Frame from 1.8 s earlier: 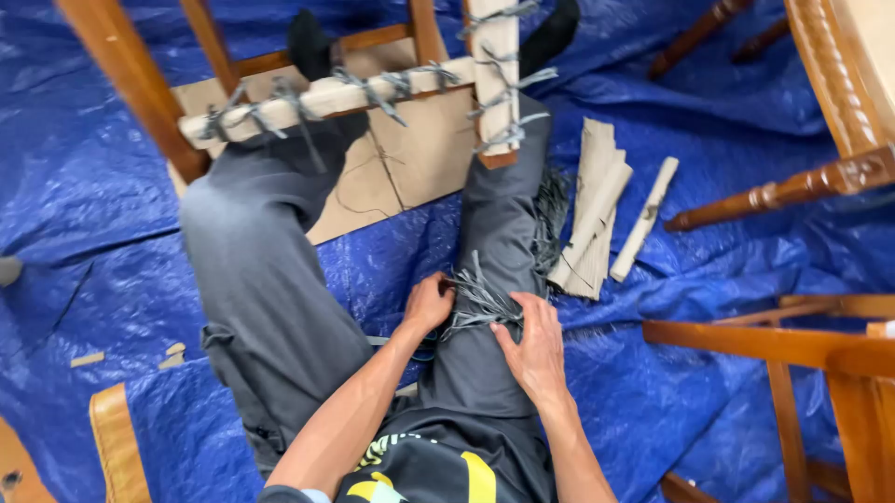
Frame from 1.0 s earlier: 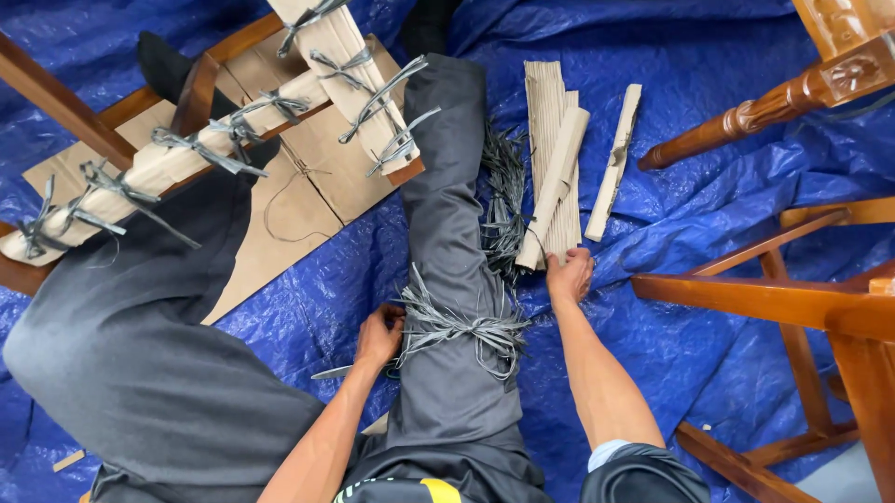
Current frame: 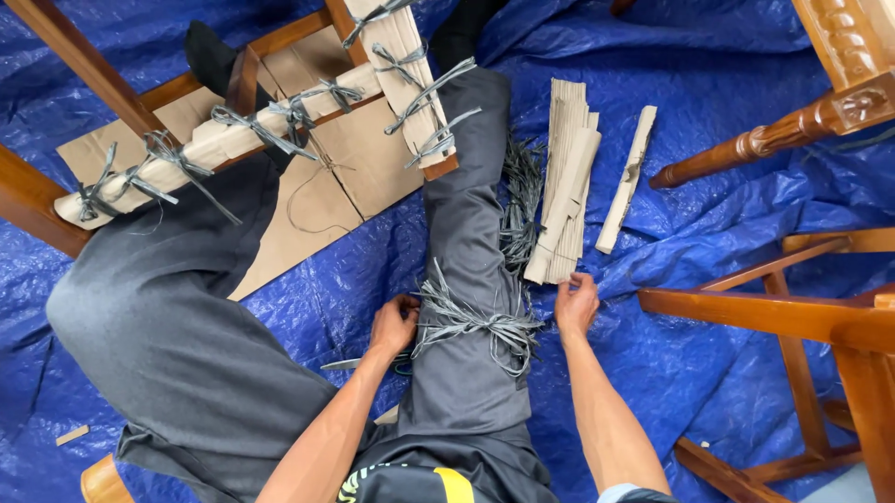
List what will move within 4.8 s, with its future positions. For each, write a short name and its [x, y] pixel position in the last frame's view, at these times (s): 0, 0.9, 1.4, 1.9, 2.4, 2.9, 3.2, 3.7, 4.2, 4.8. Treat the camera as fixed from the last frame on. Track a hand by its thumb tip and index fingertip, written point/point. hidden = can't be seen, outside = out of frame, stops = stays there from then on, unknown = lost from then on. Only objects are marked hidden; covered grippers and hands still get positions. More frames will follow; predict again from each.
long wide cardboard strip: [565, 154] [566, 170] [562, 161] [566, 178] [571, 185] [573, 185] [571, 183] [610, 205] [523, 264] [337, 331]
narrow curled cardboard strip: [564, 205] [565, 203] [533, 199] stops
left hand: [413, 311]/[414, 303] [412, 311]/[413, 302] [413, 310]/[413, 302] [414, 310]/[413, 302] [414, 310]/[414, 302] [414, 310]/[415, 302] [413, 309]/[414, 302] [406, 307]/[406, 299] [425, 279]/[464, 288] [336, 384]/[353, 359]
right hand: [565, 278]/[575, 274] [546, 275]/[566, 277] [578, 275]/[582, 271] [564, 278]/[575, 267] [560, 274]/[578, 270] [559, 274]/[575, 276] [571, 271]/[576, 275] [658, 249]/[661, 255] [474, 425]/[483, 431] [443, 414]/[480, 353]

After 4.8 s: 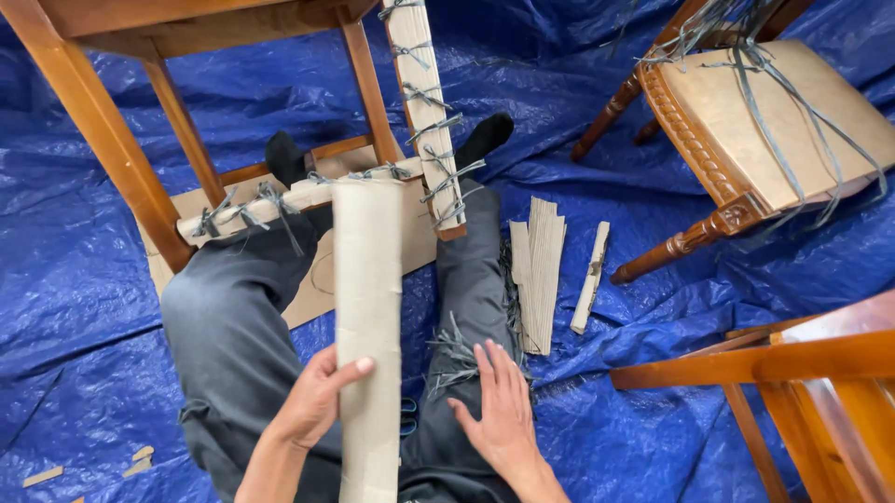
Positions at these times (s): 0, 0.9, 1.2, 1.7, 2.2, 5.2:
long wide cardboard strip: [368, 342] [297, 357] [301, 348] [181, 266] hidden hidden
bundle of grey plastic ties: [464, 361] [661, 344] [601, 313] [529, 299] [528, 297] [531, 319]
left hand: [371, 370]/[382, 359] [299, 390]/[308, 366] [313, 377]/[316, 344] [225, 310]/[209, 268] unknown
right hand: [453, 402]/[485, 348] [643, 350]/[651, 352] [594, 307]/[596, 306] [526, 298]/[527, 295] [520, 294]/[524, 292] [531, 302]/[525, 302]

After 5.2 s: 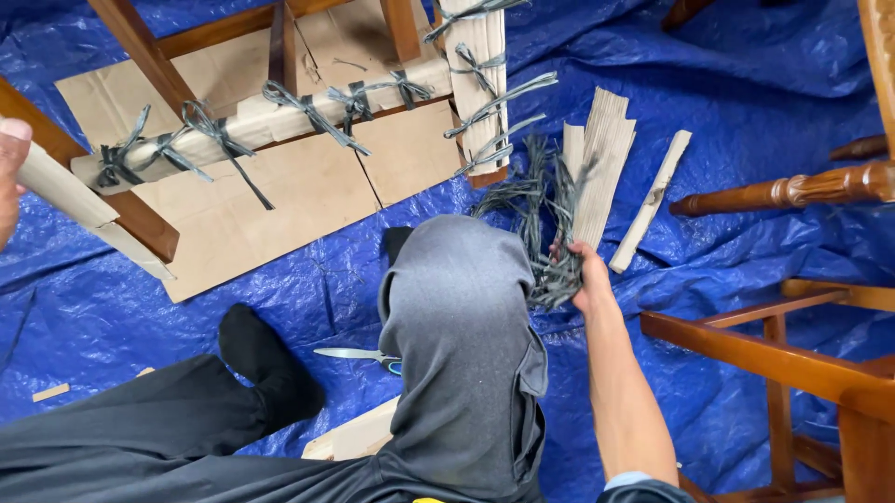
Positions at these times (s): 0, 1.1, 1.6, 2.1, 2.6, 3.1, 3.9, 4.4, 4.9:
long wide cardboard strip: hidden outside [2, 183] outside outside outside outside outside outside
bundle of grey plastic ties: [562, 258] [310, 271] [313, 278] stops
single grey plastic tie: hidden hidden hidden [347, 197] [353, 191] [283, 201] [101, 29] [71, 80] outside
right hand: [571, 247]/[562, 244] [310, 283]/[322, 275] [341, 241]/[345, 234] [354, 207]/[360, 209] [345, 201]/[356, 201] [276, 203]/[285, 207] outside [38, 82]/[37, 87] outside

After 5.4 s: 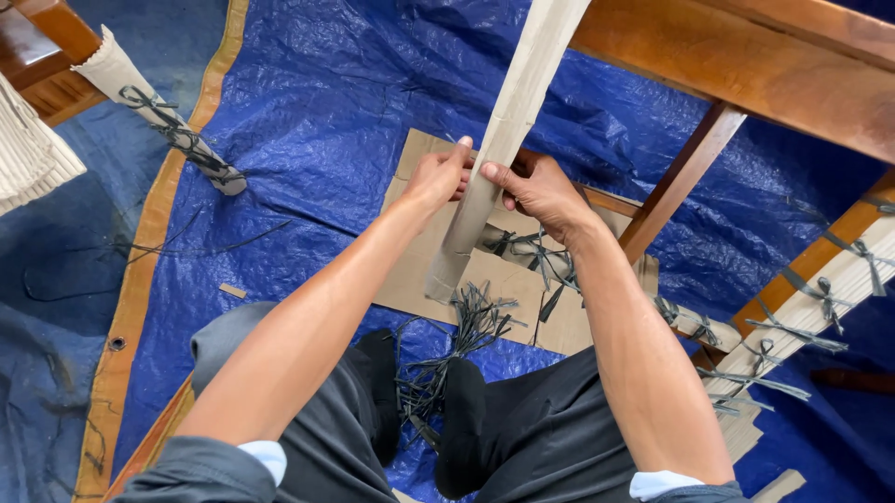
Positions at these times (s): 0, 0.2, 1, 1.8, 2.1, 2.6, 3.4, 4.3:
long wide cardboard strip: [503, 133] [509, 130] [503, 156] [487, 167] stops
single grey plastic tie: [489, 170] [490, 161] [489, 162] [492, 173] [482, 172] [486, 163] [483, 160] [503, 147]
left hand: [467, 142]/[476, 163] [480, 145]/[487, 160] [481, 156]/[476, 162] [485, 164]/[475, 165] [481, 167]/[471, 166] [491, 172]/[478, 168] [462, 152]/[482, 140] [468, 128]/[471, 138]
right hand: [484, 166]/[482, 170] [484, 168]/[482, 171] [496, 168]/[523, 176] [517, 183]/[497, 171] [496, 173]/[494, 165] [491, 156]/[494, 148] [484, 168]/[482, 165] [509, 152]/[518, 152]

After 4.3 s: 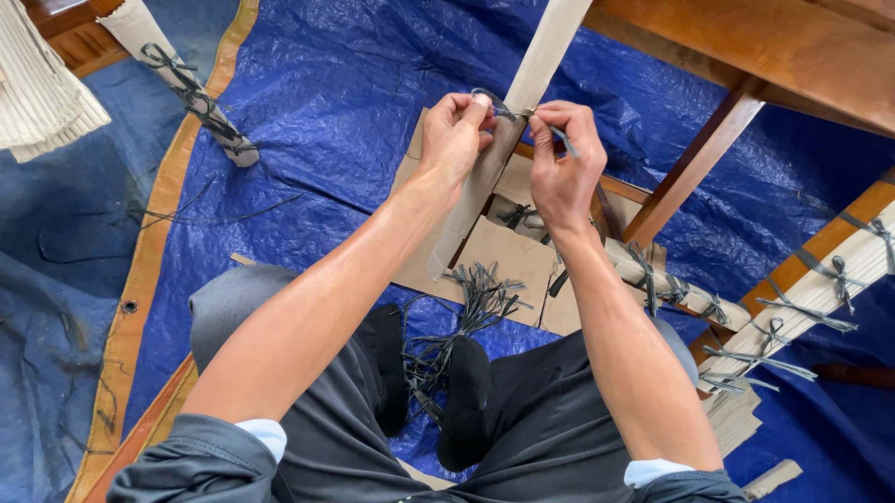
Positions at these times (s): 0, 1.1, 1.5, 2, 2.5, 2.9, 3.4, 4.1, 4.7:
single grey plastic tie: [523, 115] [532, 109] [537, 85] [530, 91] [524, 100] [518, 101] [548, 96] [522, 98] [513, 108]
left hand: [488, 96]/[490, 107] [521, 97]/[505, 100] [517, 78]/[506, 85] [503, 91]/[493, 99] [497, 108]/[486, 115] [481, 85]/[476, 94] [524, 92]/[524, 83] [522, 88]/[515, 89] [495, 65]/[504, 65]
right hand: [530, 118]/[540, 118] [530, 103]/[539, 114] [560, 80]/[572, 93] [567, 87]/[576, 97] [560, 91]/[568, 98] [560, 102]/[563, 116] [560, 90]/[569, 103] [524, 108]/[530, 103] [526, 107]/[529, 110]

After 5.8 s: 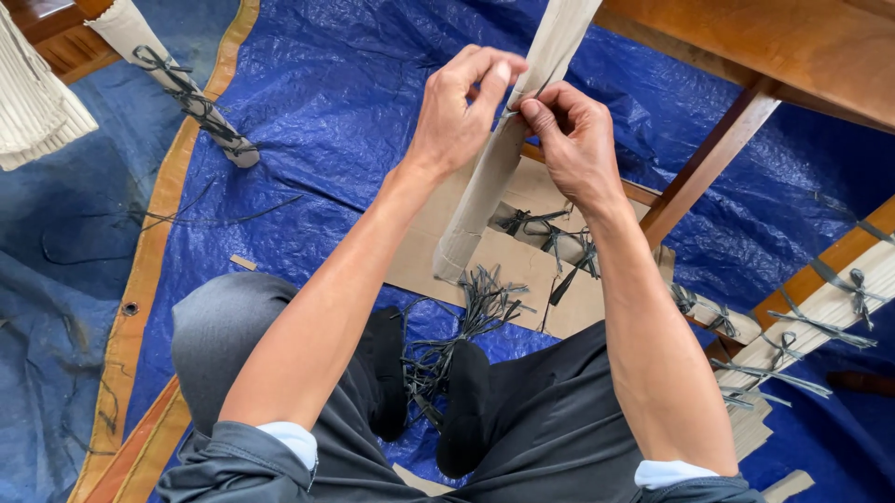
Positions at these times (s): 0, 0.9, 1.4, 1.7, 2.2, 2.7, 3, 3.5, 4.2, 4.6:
left hand: [508, 69]/[523, 59] [517, 112]/[510, 105] [515, 101]/[517, 93] [516, 103]/[509, 97] [512, 110]/[517, 97] [517, 107]/[515, 98] [516, 102]/[512, 97] [512, 105]/[508, 100] [507, 94]/[509, 89] [508, 98]/[506, 92]
right hand: [523, 102]/[522, 110] [527, 101]/[536, 96] [528, 102]/[536, 98] [527, 104]/[532, 98] [530, 98]/[530, 93] [529, 101]/[527, 96] [526, 106]/[523, 108] [523, 103]/[530, 95] stops

